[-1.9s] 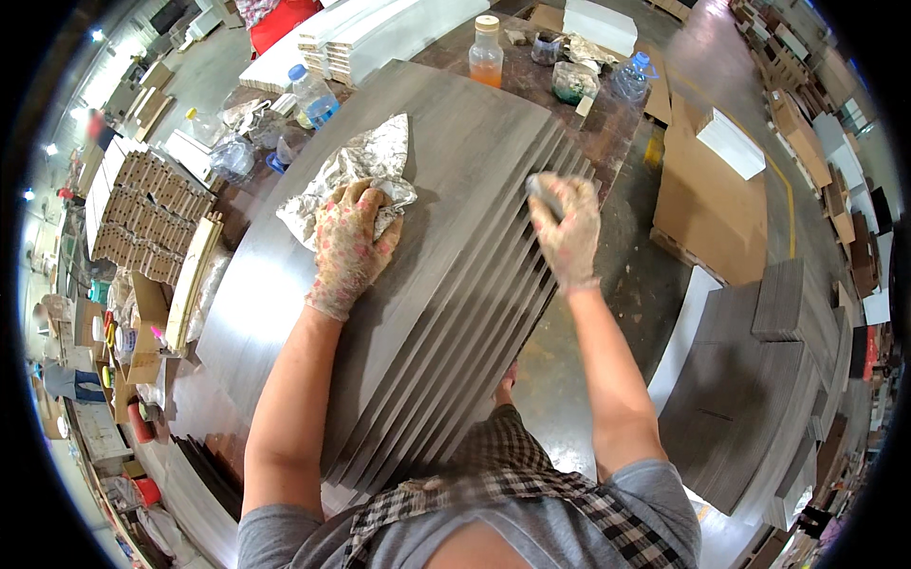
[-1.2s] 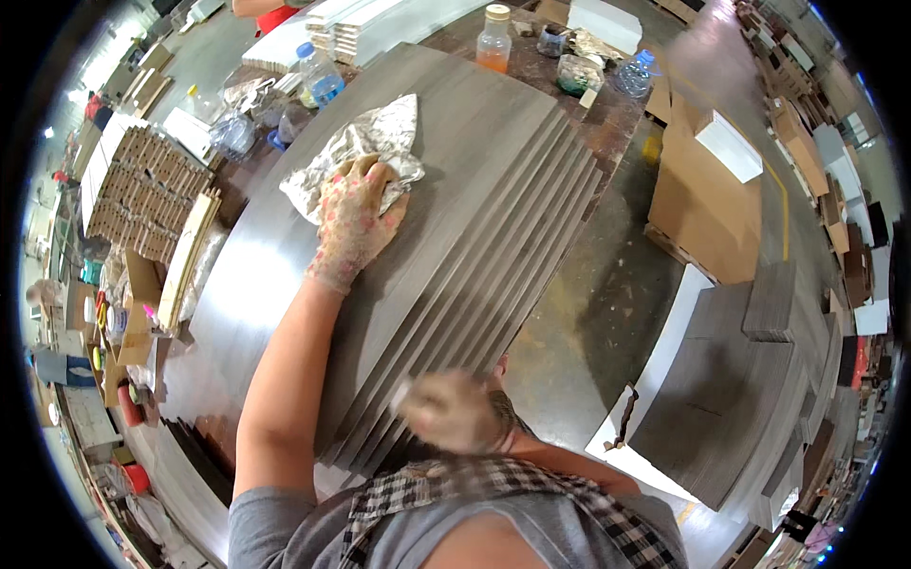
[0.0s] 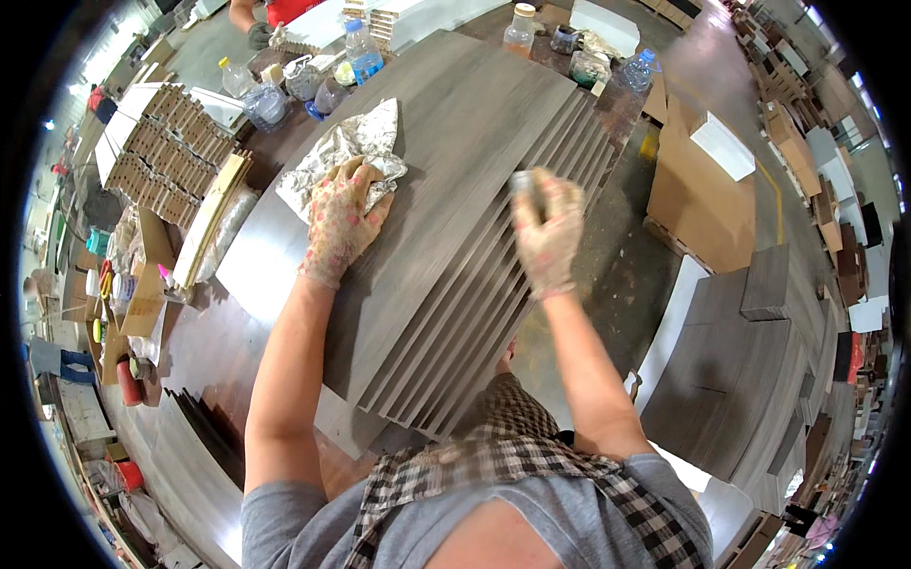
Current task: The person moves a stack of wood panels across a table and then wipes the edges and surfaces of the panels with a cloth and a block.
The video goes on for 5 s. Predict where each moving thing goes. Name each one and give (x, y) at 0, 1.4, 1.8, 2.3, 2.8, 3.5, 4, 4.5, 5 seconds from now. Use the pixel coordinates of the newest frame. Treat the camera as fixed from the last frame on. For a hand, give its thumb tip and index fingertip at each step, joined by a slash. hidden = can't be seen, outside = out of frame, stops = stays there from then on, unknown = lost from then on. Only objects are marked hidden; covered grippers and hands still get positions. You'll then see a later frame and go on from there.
stained white cloth: (344, 156) (346, 154) (347, 154) (352, 156) (344, 161) (344, 161) (316, 200) (297, 214) (293, 210)
small grey sanding block: (525, 191) (543, 236) (516, 278) (577, 257) (457, 380) (401, 319) (385, 390) (394, 460) (390, 410)
left hand: (385, 199)/(377, 178) (369, 198)/(363, 179) (369, 195)/(361, 177) (384, 190)/(375, 174) (387, 193)/(377, 177) (397, 187)/(386, 171) (368, 237)/(359, 213) (354, 240)/(344, 218) (351, 234)/(339, 213)
right hand: (507, 203)/(518, 179) (535, 250)/(543, 229) (516, 294)/(528, 270) (562, 259)/(575, 243) (471, 362)/(456, 351) (421, 341)/(419, 321) (407, 397)/(396, 387) (414, 448)/(400, 447) (406, 419)/(398, 402)

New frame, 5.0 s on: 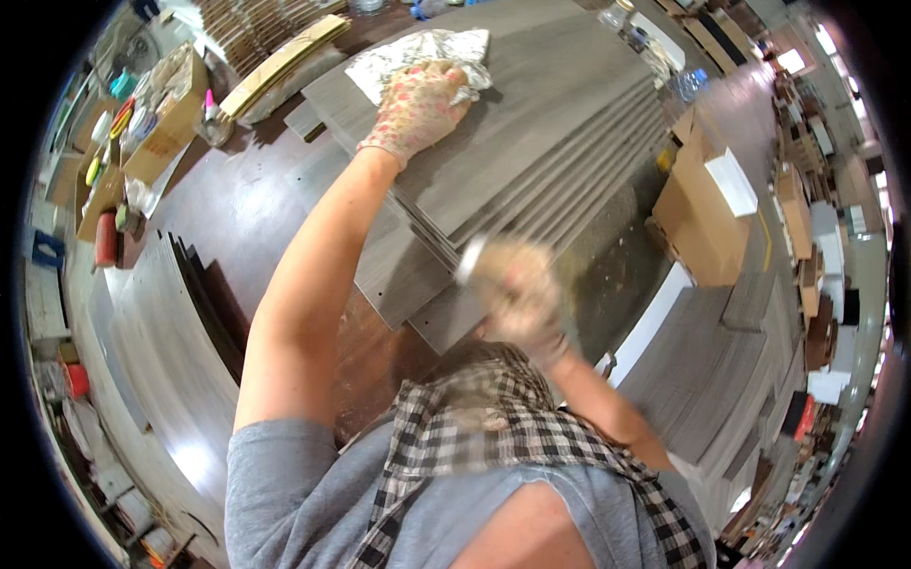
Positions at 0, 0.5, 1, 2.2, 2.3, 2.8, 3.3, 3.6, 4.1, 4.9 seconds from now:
stained white cloth: (423, 60) (429, 57) (437, 57) (437, 58) (442, 57) (435, 58) (438, 60) (432, 59) (445, 62) (440, 61)
small grey sanding block: (474, 260) (502, 227) (510, 223) (581, 165) (616, 142) (537, 192) (452, 233) (571, 129) (495, 279) (555, 199)
left hand: (470, 99)/(464, 79) (471, 99)/(467, 81) (471, 99)/(466, 81) (462, 108)/(462, 88) (466, 108)/(467, 88) (468, 105)/(465, 87) (465, 106)/(464, 87) (455, 110)/(456, 90) (451, 111)/(455, 91) (470, 104)/(468, 85)
right hand: (486, 275)/(488, 251) (499, 257)/(503, 236) (491, 250)/(508, 221) (572, 176)/(583, 155) (603, 149)/(614, 135) (514, 226)/(531, 198) (453, 262)/(448, 238) (563, 151)/(571, 127) (510, 279)/(510, 258) (541, 221)/(558, 199)

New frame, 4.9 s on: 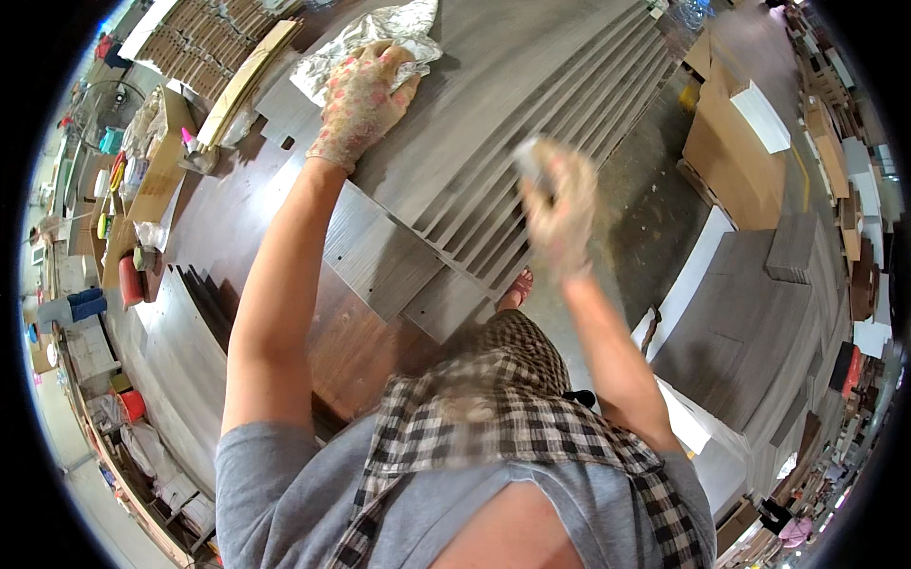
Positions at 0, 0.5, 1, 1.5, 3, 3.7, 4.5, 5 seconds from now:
stained white cloth: (370, 44) (365, 46) (370, 45) (368, 50) (370, 47) (358, 52) (347, 60) (362, 52)
small grey sanding block: (531, 159) (454, 327) (493, 296) (516, 257) (592, 148) (675, 55) (581, 167) (527, 252)
left hand: (415, 77)/(409, 58) (409, 76)/(401, 58) (407, 82)/(401, 63) (401, 86)/(397, 65) (373, 101)/(375, 76) (353, 113)/(361, 88) (343, 119)/(349, 85) (369, 98)/(367, 75)
right hand: (520, 187)/(534, 159) (475, 323)/(470, 307) (492, 321)/(484, 306) (523, 262)/(525, 236) (585, 172)/(598, 146) (664, 61)/(674, 54) (588, 170)/(591, 145) (546, 240)/(536, 220)

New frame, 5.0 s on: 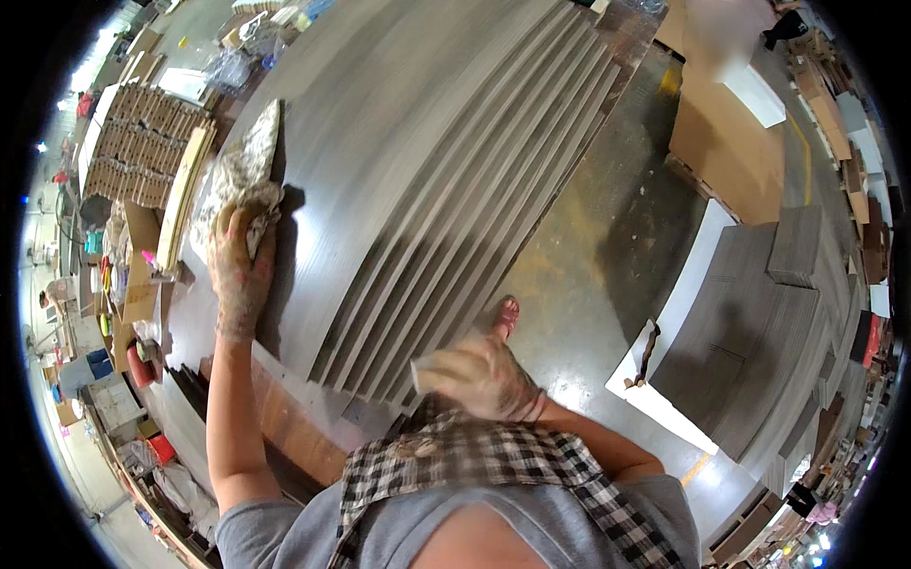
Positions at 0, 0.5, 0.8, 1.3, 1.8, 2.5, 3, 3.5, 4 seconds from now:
stained white cloth: (245, 181) (235, 185) (234, 221) (233, 220) (234, 220) (235, 222) (237, 220) (242, 220) (239, 228)
small grey sanding block: (426, 374) (419, 329) (384, 407) (403, 384) (400, 405) (456, 292) (467, 274) (539, 153) (585, 81)
left hand: (265, 226)/(255, 204) (272, 214)/(263, 194) (276, 254)/(265, 233) (284, 242)/(271, 223) (279, 243)/(268, 225) (274, 249)/(264, 232) (267, 260)/(256, 242) (264, 266)/(254, 247) (262, 281)/(257, 260)
right hand: (451, 354)/(432, 341) (426, 361)/(420, 341) (404, 406)/(389, 397) (418, 398)/(407, 391) (411, 422)/(396, 417) (453, 305)/(451, 285) (468, 273)/(468, 251) (532, 171)/(541, 147) (583, 94)/(591, 74)

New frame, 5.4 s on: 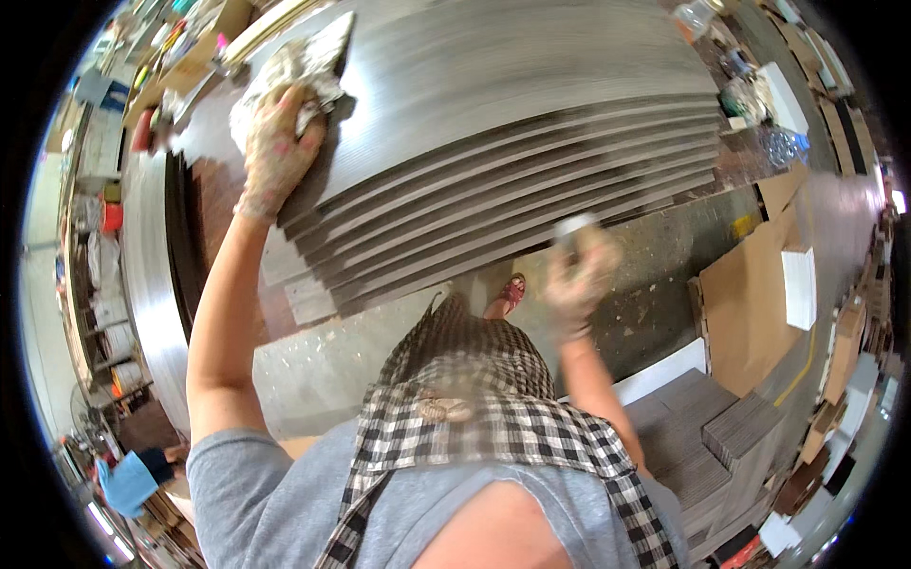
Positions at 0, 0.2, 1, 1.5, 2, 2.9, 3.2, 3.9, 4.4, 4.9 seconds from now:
stained white cloth: (295, 80) (267, 129) (377, 372) (383, 376) (354, 364) (307, 344) (314, 349) (332, 363) (334, 347) (341, 351)
small grey sanding block: (574, 232) (467, 270) (335, 316) (301, 303) (274, 281) (348, 325) (391, 264) (322, 278) (484, 216) (469, 217)
left hand: (312, 118)/(313, 94) (263, 177)/(252, 157) (379, 385)/(375, 372) (396, 387)/(394, 367) (379, 351)/(396, 334) (350, 395)/(361, 388) (332, 386)/(346, 370) (321, 380)/(338, 367) (318, 363)/(332, 346) (317, 365)/(337, 348)
right hand: (554, 249)/(582, 230) (462, 293)/(473, 269) (355, 332)/(332, 310) (317, 325)/(294, 308) (292, 281)/(269, 271) (355, 337)/(338, 327) (383, 280)/(401, 261) (328, 300)/(319, 280) (475, 227)/(492, 206) (460, 234)/(470, 210)

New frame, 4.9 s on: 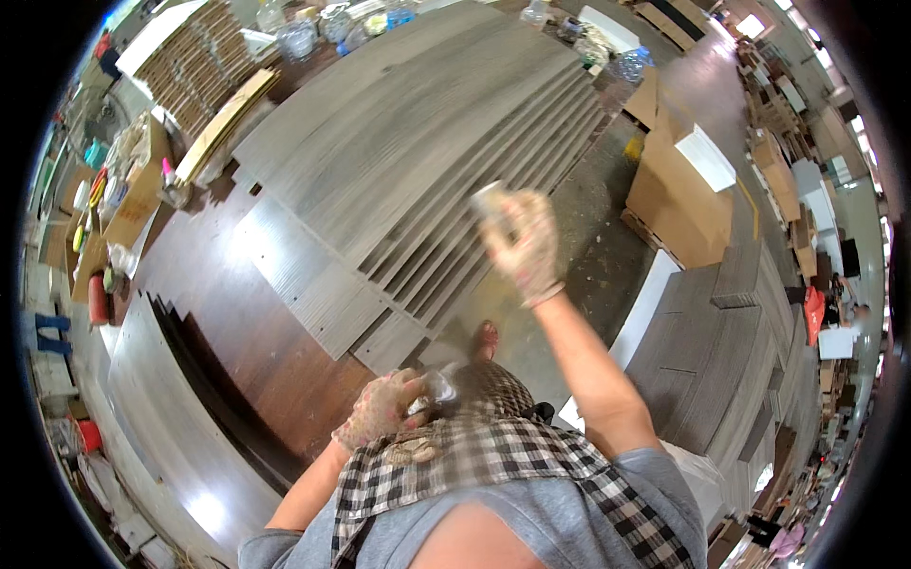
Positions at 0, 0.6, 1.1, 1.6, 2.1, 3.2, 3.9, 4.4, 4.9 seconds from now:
stained white cloth: (434, 388) (488, 312) (573, 239) (569, 166) (459, 179) (409, 256) (373, 249) (513, 126) (509, 197)
small grey sanding block: (491, 203) (555, 117) (553, 173) (592, 59) (499, 44) (500, 48) (497, 50) (508, 42) (516, 44)
left hand: (420, 416)/(428, 388) (487, 342)/(485, 315) (583, 258)/(573, 245) (587, 193)/(570, 173) (488, 166)/(457, 152) (450, 165)/(415, 161) (396, 187)/(361, 193) (564, 153)/(558, 143) (525, 211)/(514, 199)
right hand: (488, 222)/(492, 196) (551, 127)/(560, 108) (557, 188)/(557, 171) (598, 67)/(593, 51) (513, 46)/(497, 36) (512, 49)/(495, 42) (508, 52)/(491, 44) (518, 43)/(502, 36) (526, 49)/(509, 40)

